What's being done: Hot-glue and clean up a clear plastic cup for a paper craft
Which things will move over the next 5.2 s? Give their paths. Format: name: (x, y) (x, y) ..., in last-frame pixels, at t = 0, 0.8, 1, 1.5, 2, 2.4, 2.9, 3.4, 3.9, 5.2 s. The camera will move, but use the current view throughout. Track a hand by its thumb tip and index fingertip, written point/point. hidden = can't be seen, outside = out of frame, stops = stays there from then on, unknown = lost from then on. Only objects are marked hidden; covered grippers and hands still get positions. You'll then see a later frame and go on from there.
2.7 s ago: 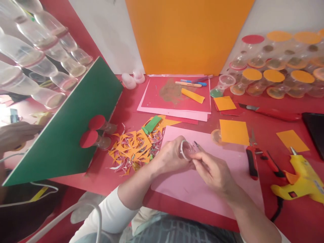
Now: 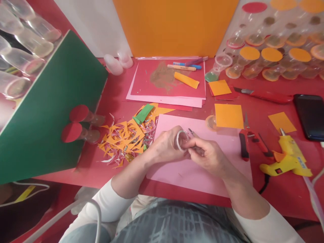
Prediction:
left hand: (189, 151)/(181, 142) (190, 153)/(182, 143) (191, 152)/(183, 142) (192, 153)/(183, 142) (190, 153)/(182, 141) (192, 153)/(183, 142) (192, 150)/(183, 140) (188, 150)/(182, 142) (189, 157)/(184, 152) (189, 161)/(191, 158)

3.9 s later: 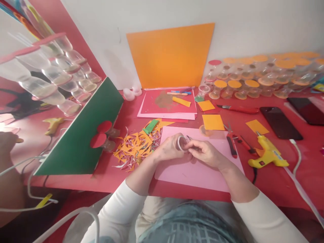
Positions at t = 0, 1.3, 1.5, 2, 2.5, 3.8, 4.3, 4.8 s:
left hand: (189, 154)/(185, 150) (189, 157)/(190, 154) (189, 154)/(188, 153) (191, 156)/(184, 151) (190, 156)/(183, 148) (187, 156)/(183, 148) (190, 157)/(185, 150) (192, 159)/(186, 152)

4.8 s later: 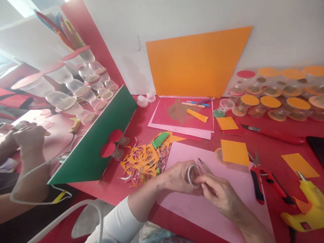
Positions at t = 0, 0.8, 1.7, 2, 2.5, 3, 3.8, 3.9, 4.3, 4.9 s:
clear plastic cup with white rim: (194, 175) (193, 169) (193, 169) (198, 170) (197, 171) stops
left hand: (203, 192)/(197, 182) (198, 182)/(196, 167) (194, 177)/(194, 167) (199, 179)/(198, 170) (199, 179)/(199, 170) (197, 180)/(199, 170) stops
right hand: (204, 184)/(193, 185) (201, 178)/(192, 175) (197, 176)/(193, 176) (200, 181)/(196, 182) (206, 180)/(199, 182) (205, 180)/(199, 182) (203, 179)/(198, 180) (204, 179)/(197, 179) (202, 177)/(196, 177) (205, 181)/(199, 180)

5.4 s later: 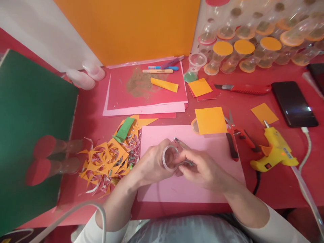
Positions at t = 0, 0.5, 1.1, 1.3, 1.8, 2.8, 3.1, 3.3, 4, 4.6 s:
clear plastic cup with white rim: (171, 157) (172, 156) (170, 157) (170, 157) (170, 156) (172, 150) (170, 150) (170, 150) (174, 155) (175, 158)
left hand: (176, 166)/(171, 157) (175, 168)/(175, 157) (176, 168)/(173, 158) (174, 169)/(175, 160) (177, 166)/(171, 152) (177, 159)/(171, 150) (176, 160)/(170, 149) (175, 157)/(168, 149) (173, 159)/(172, 151) (175, 160)/(174, 152)
right hand: (181, 166)/(175, 168) (183, 164)/(177, 168) (181, 164)/(175, 168) (183, 166)/(176, 169) (183, 163)/(175, 162) (182, 158)/(178, 166) (181, 158)/(178, 162) (179, 160)/(174, 158) (181, 162)/(176, 165) (181, 163)/(177, 167)

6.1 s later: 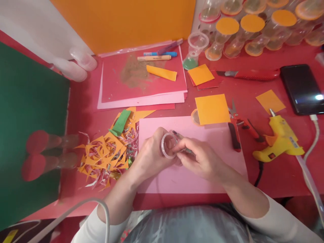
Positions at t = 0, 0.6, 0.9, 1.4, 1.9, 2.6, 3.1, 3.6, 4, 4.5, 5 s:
left hand: (175, 152)/(168, 143) (176, 155)/(169, 144) (177, 154)/(168, 143) (176, 156)/(172, 147) (177, 153)/(169, 143) (179, 153)/(171, 144) (180, 154)/(170, 144) (173, 145)/(169, 139) (175, 147)/(170, 141) (168, 143)/(171, 142) (174, 146)/(172, 143)
right hand: (181, 153)/(174, 155) (181, 153)/(176, 156) (178, 155)/(172, 154) (179, 156)/(174, 159) (178, 155)/(172, 155) (181, 153)/(183, 155) (181, 156)/(185, 156) (175, 152)/(176, 154) (181, 154)/(182, 156) (171, 152)/(176, 152) (185, 148)/(181, 156)

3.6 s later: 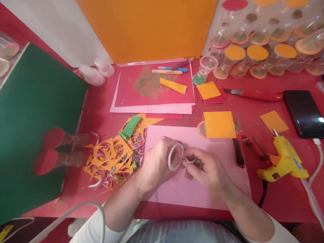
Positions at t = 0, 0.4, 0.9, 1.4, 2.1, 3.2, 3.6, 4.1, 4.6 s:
left hand: (180, 154)/(177, 148) (182, 156)/(178, 149) (176, 151)/(180, 150) (181, 154)/(180, 151) (183, 155)/(178, 152) (185, 158)/(178, 152) (187, 159)/(176, 153) (184, 158)/(175, 153) (184, 160)/(176, 154)
right hand: (181, 161)/(182, 163) (187, 163)/(189, 166) (179, 161)/(183, 161) (192, 158)/(188, 165) (185, 161)/(185, 166) (184, 160)/(186, 166) (187, 160)/(191, 167) (184, 160)/(186, 164) (188, 163)/(189, 169)

